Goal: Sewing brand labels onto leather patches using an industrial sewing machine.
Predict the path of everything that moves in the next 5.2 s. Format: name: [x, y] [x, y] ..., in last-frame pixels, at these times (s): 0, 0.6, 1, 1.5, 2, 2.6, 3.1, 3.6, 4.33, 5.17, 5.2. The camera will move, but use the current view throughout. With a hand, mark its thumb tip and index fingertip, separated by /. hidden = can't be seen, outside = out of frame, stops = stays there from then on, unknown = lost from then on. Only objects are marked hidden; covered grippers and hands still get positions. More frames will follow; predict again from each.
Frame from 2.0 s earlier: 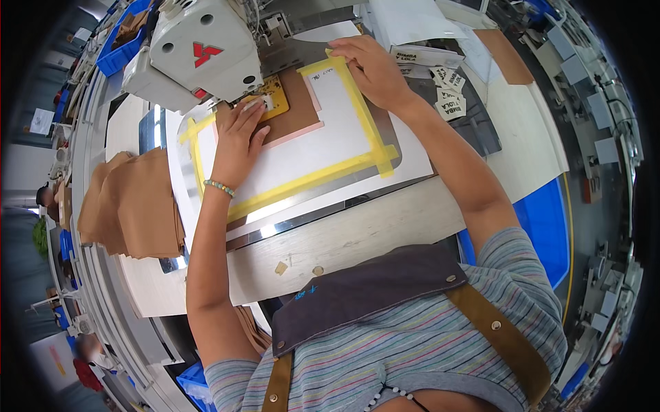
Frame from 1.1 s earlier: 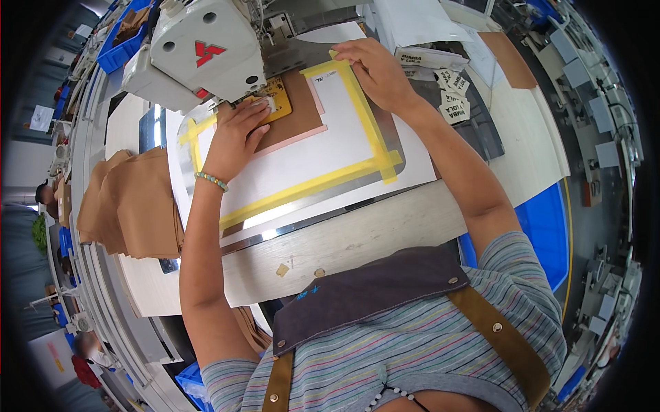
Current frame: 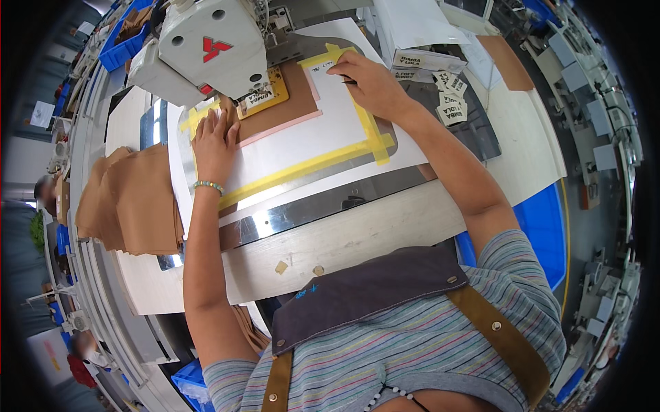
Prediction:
brown leather patch with white label: [274, 107] [288, 113] [258, 144] [226, 189] [148, 290] [230, 328] [240, 321] stops
brown leather patch: [144, 201] [144, 201] [144, 201] [144, 201] [144, 201] [144, 201] [147, 198] [138, 192] [221, 162] [293, 108] [293, 108]
black thread snips: [349, 79] [333, 83] [323, 86] [267, 132] [321, 99] [320, 108] [333, 78] [331, 74] [297, 197] [351, 131] [355, 131]
left hand: [234, 126]/[225, 110] [265, 125]/[243, 112] [260, 182]/[251, 157] [209, 229]/[198, 208] [135, 321]/[123, 316] [238, 339]/[234, 349] [173, 214]/[166, 209] [133, 199]/[136, 196] [237, 209]/[230, 192] [258, 153]/[262, 134] [259, 155]/[263, 135]
right hand: [346, 81]/[329, 73] [315, 101]/[293, 97] [326, 93]/[313, 79] [271, 140]/[269, 129] [307, 109]/[308, 99] [309, 120]/[306, 108] [311, 85]/[310, 78] [313, 78]/[306, 77] [299, 179]/[283, 173] [363, 127]/[351, 121] [368, 127]/[354, 120]

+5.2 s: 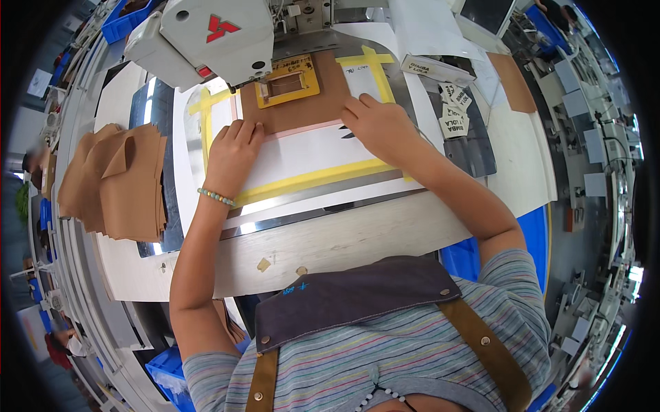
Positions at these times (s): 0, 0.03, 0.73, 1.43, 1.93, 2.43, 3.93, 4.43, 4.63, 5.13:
white brand label: hidden hidden hidden hidden hidden [454, 125] [330, 122] [288, 139] [281, 133] [286, 89]
black thread snips: [349, 132] [352, 132] [359, 142] [363, 143] [360, 145] [354, 149] [385, 127] [317, 108] [306, 104] hidden
left hand: [250, 144]/[257, 124] [251, 146]/[258, 126] [244, 159]/[249, 132] [249, 162]/[248, 139] [243, 162]/[247, 138] [243, 161]/[247, 134] [279, 137]/[291, 115] [288, 146]/[284, 132] [275, 134]/[273, 123] [281, 125]/[278, 97]
right hand: [362, 128]/[350, 121] [367, 129]/[354, 121] [360, 138]/[344, 114] [362, 141]/[345, 113] [359, 141]/[344, 115] [353, 144]/[338, 118] [353, 121]/[346, 113] [295, 136]/[296, 129] [294, 127]/[296, 123] [296, 82]/[297, 78]

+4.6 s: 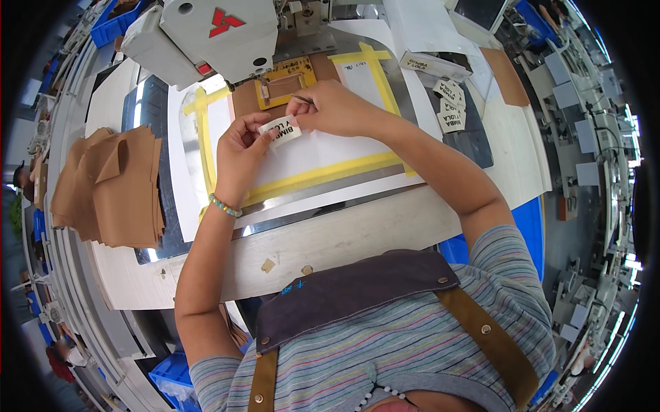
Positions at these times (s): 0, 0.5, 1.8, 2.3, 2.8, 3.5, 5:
white brand label: [279, 131] [284, 87] [279, 90] [280, 90] [278, 74] [255, 84] [255, 84]
left hand: [274, 132]/[271, 121] [279, 123]/[276, 95] [238, 132]/[242, 114] [233, 138]/[237, 122] [226, 136]/[229, 122] [256, 116]/[259, 94] [254, 108]/[258, 89]
right hand: [294, 125]/[295, 121] [293, 79]/[293, 75] [303, 94]/[280, 94] [306, 95]/[281, 94] [304, 79]/[275, 78] [353, 57]/[340, 45] [343, 66]/[330, 61]

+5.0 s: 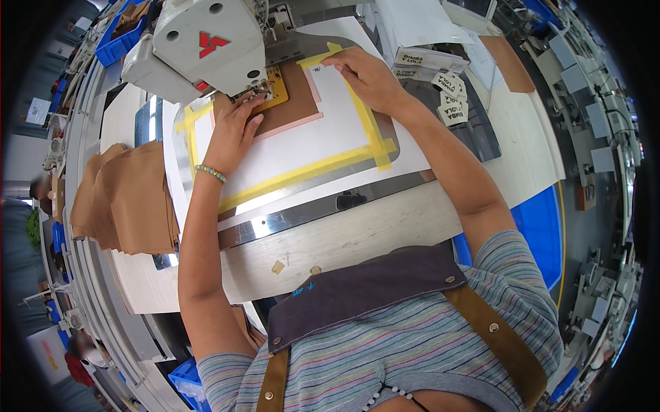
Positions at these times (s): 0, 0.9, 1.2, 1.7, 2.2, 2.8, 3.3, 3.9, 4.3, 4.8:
brown leather patch: [276, 109] [276, 109] [295, 110] [266, 134] [225, 188] [191, 241] [199, 333] [228, 329] [235, 325] [235, 325]
white brand label: [258, 96] [258, 96] [258, 96] [275, 128] [212, 178] [195, 237] [207, 334] [214, 332] [220, 331] hidden
black thread snips: hidden hidden hidden hidden [265, 106] [289, 100] [310, 95] [370, 52] [382, 55] [331, 101]
left hand: [258, 117]/[260, 98] [231, 120]/[223, 103] [255, 124]/[244, 109] [287, 142]/[283, 123] [206, 225]/[195, 198] [165, 262]/[148, 243] [214, 352]/[204, 353] [225, 313]/[213, 320] [145, 289]/[140, 287] [171, 216]/[165, 207]
right hand: [339, 68]/[327, 64] [341, 64]/[326, 58] [319, 93]/[300, 88] [315, 88]/[293, 84] [266, 120]/[266, 105] [284, 116]/[286, 108] [293, 106]/[293, 98] [351, 58]/[344, 54] [364, 60]/[356, 59] [315, 112]/[315, 107]

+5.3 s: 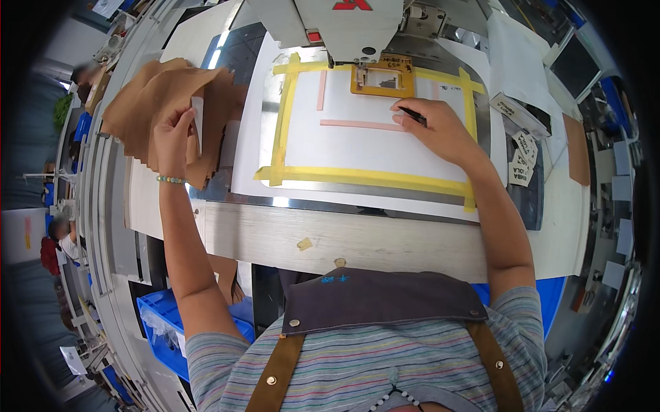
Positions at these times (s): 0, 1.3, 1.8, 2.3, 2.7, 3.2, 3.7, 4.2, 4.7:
brown leather patch: [186, 115] [340, 90] [381, 100] stops
white brand label: hidden hidden hidden hidden hidden hidden hidden [518, 174] [477, 158]
black thread snips: [414, 115] [383, 133] [435, 154] [432, 165] [434, 167] [435, 169] [433, 166] [427, 165] [421, 166]
left hand: [189, 109]/[194, 108] [294, 123]/[300, 109] [319, 132]/[330, 117] [321, 139]/[332, 116] [321, 139]/[330, 117] [325, 143]/[328, 121] [322, 144]/[332, 112] [315, 142]/[324, 117] [310, 139]/[322, 119]
right hand: [399, 121]/[398, 113] [396, 123]/[391, 120] [445, 150]/[437, 128] [436, 155]/[422, 128] [434, 158]/[425, 132] [438, 161]/[423, 135] [433, 158]/[425, 128] [427, 156]/[426, 127] [512, 132]/[511, 114]

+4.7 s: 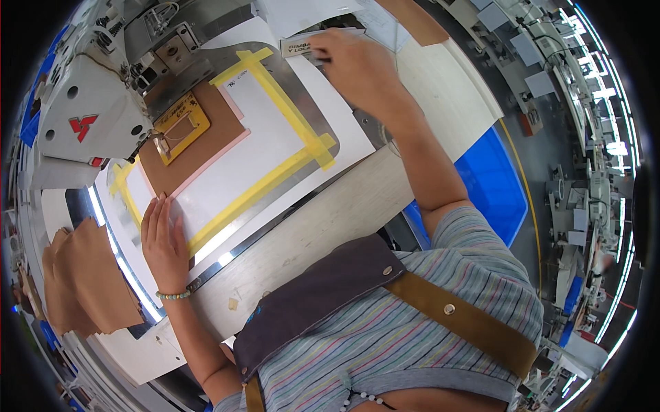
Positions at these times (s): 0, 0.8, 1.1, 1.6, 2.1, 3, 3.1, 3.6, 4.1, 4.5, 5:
white brand label: [303, 115] [201, 179] [205, 182] [180, 135] [179, 130] [177, 136] [178, 136] [178, 135] [171, 124] stops
black thread snips: [262, 165] [245, 183] [223, 142] [222, 139] [221, 136] [208, 138] [208, 137] [206, 140] [191, 131] hidden hidden
left hand: [173, 220]/[168, 199] [199, 183]/[211, 169] [198, 188]/[206, 174] [187, 170]/[176, 145] [186, 164]/[177, 140] [172, 175]/[167, 153] [168, 181]/[162, 160] [163, 192]/[160, 172] [164, 193]/[161, 173] [165, 185]/[160, 161] [174, 168]/[169, 148]
right hand: [320, 61]/[307, 47] [227, 174]/[211, 171] [210, 165]/[211, 156] [188, 122]/[191, 113] [223, 126]/[200, 129] [209, 133]/[184, 139] [209, 132]/[185, 139] [206, 131]/[184, 139] [192, 125]/[177, 128] [217, 104]/[196, 104] [215, 115]/[187, 117]

